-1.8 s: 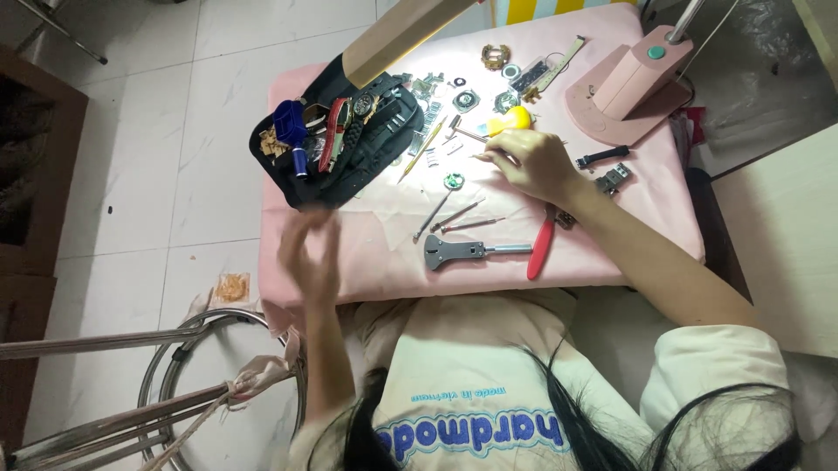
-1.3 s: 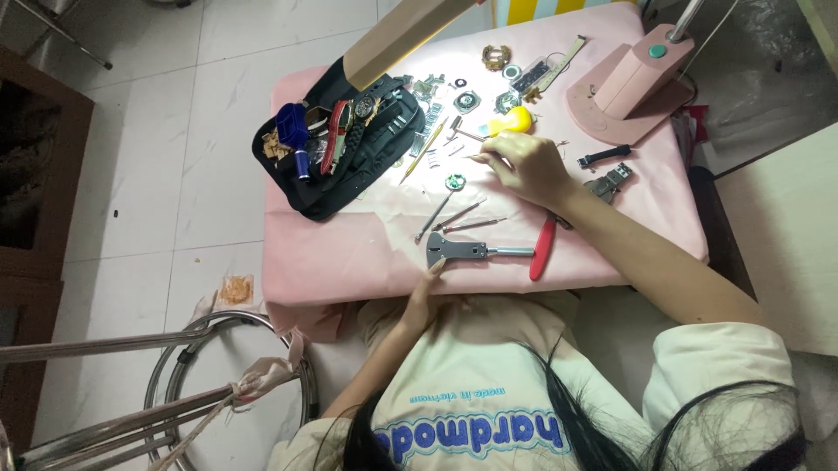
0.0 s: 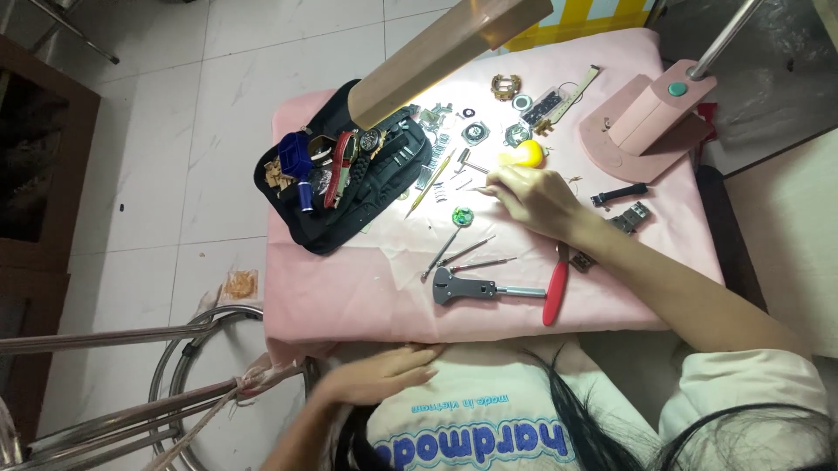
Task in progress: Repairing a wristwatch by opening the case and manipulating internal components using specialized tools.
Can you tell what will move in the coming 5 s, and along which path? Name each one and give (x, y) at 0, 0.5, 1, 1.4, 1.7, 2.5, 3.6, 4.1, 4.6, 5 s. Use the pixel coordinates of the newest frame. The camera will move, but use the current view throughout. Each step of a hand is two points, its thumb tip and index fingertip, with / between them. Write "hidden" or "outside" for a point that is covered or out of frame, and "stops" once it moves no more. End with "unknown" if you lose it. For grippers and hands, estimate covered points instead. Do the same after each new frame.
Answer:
left hand: (430, 373)/(443, 350) (460, 225)/(467, 185) (464, 219)/(474, 201) (462, 219)/(475, 201) (459, 223)/(474, 201) (452, 226)/(473, 200) stops

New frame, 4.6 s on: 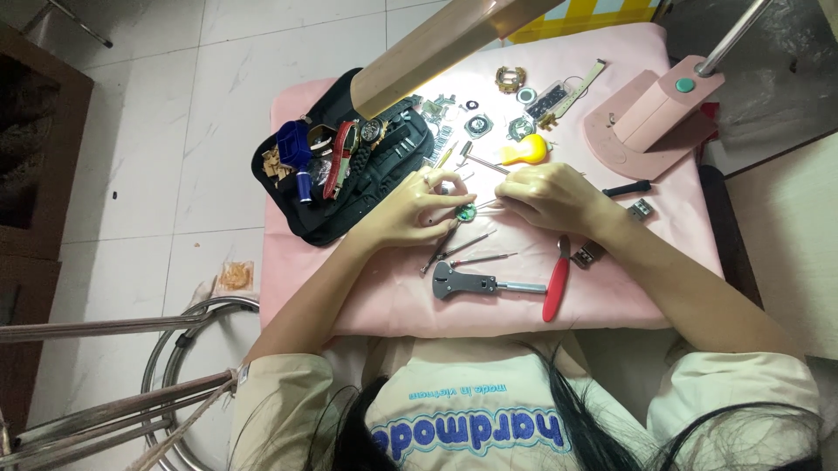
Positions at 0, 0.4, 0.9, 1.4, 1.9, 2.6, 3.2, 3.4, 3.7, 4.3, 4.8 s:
left hand: (454, 226)/(475, 201) (455, 226)/(475, 200) (461, 201)/(474, 196) (468, 207)/(469, 211) (465, 202)/(465, 208) (469, 202)/(467, 213) (459, 219)/(477, 198) stops

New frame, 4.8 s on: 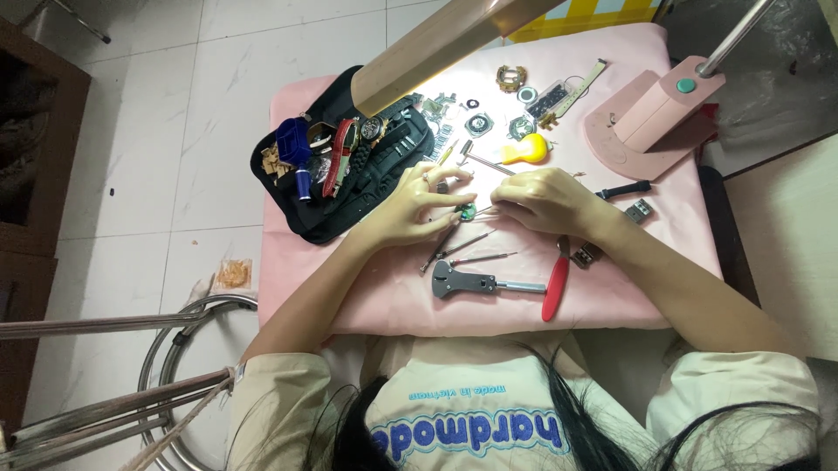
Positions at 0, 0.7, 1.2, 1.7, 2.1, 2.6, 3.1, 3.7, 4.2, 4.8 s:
left hand: (456, 219)/(476, 200) (453, 214)/(476, 201) (449, 208)/(474, 191) (438, 191)/(458, 177) (436, 187)/(456, 172) (440, 185)/(457, 170) (455, 208)/(476, 191) (453, 207)/(471, 193) (452, 216)/(468, 202) (452, 217)/(468, 203)
right hand: (493, 209)/(496, 203) (491, 211)/(493, 204) (492, 206)/(494, 201) (509, 203)/(508, 197) (507, 214)/(508, 207) (502, 205)/(507, 200) (501, 190)/(507, 186) (496, 196)/(499, 191) (489, 208)/(491, 204) (488, 210)/(492, 204)

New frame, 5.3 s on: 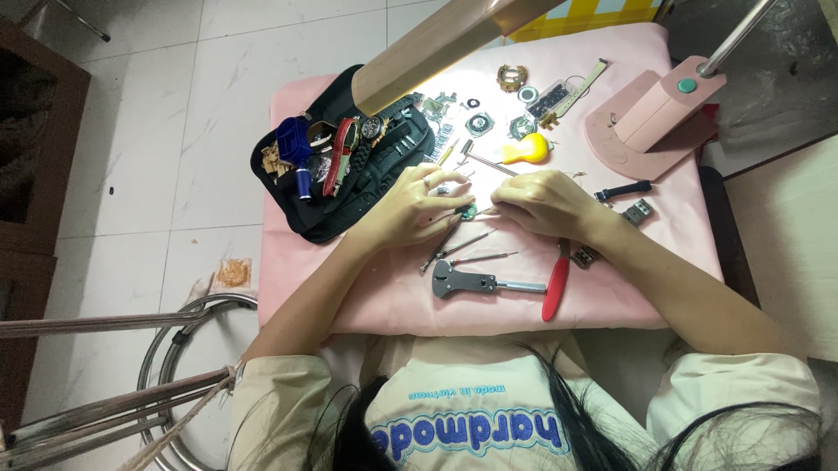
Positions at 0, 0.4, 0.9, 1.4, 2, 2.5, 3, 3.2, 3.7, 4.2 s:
metal tweezers: (496, 211) (497, 211) (499, 204) (500, 202) (501, 200) (510, 190) (502, 183) (506, 182) (513, 197) (518, 198)
dark green round watch movement: (467, 212) (466, 212) (466, 209) (466, 208) (465, 207) (466, 207) (458, 195) (449, 185) (452, 189) (433, 204)
left hand: (454, 217)/(470, 203) (460, 226)/(471, 204) (463, 218)/(474, 200) (463, 216)/(474, 198) (467, 218)/(475, 198) (467, 219)/(473, 199) (453, 193)/(456, 188) (449, 181)/(453, 177) (458, 187)/(465, 173) (439, 207)/(442, 195)
right hand: (492, 209)/(497, 204) (492, 212)/(497, 206) (497, 201)/(501, 198) (499, 200)/(502, 198) (500, 197)/(504, 195) (499, 187)/(505, 184) (484, 172)/(492, 168) (494, 175)/(498, 165) (494, 195)/(502, 177) (516, 167)/(513, 156)

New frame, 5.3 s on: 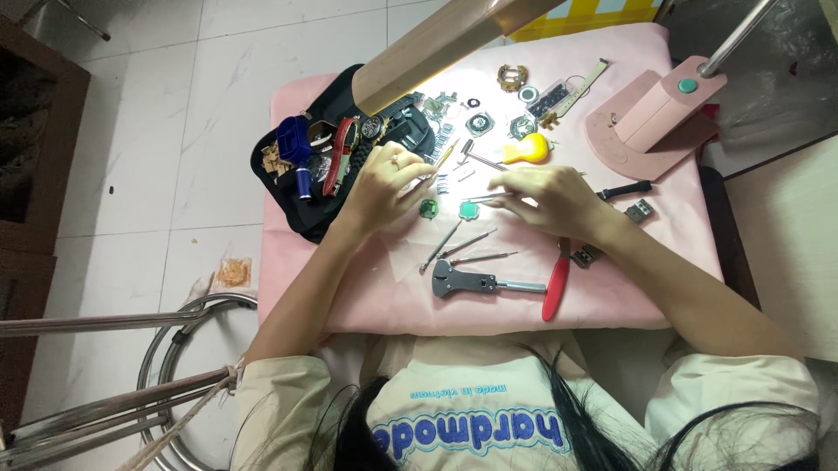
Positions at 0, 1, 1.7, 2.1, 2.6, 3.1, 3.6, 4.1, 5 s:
left hand: (428, 179)/(432, 173) (446, 198)/(449, 185) (459, 220)/(468, 206) stops

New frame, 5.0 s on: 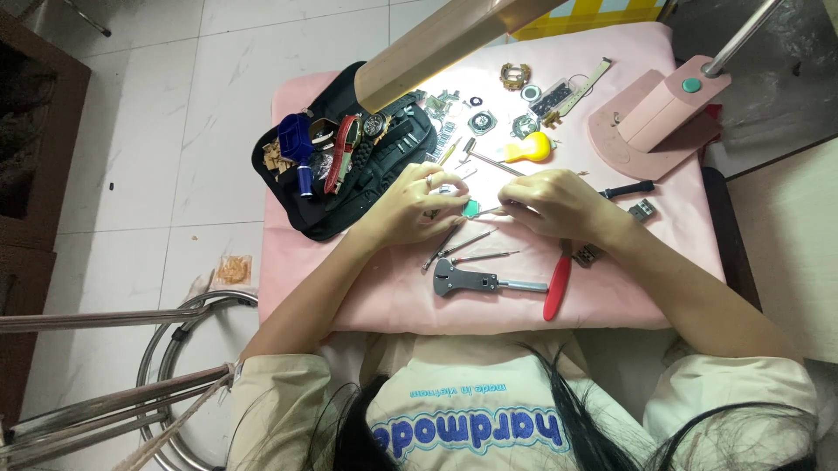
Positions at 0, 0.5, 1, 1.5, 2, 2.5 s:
right hand: (501, 210)/(504, 201) (501, 211)/(504, 203) (501, 209)/(505, 202) (500, 210)/(507, 202) (500, 209)/(504, 200) (492, 213)/(486, 198)

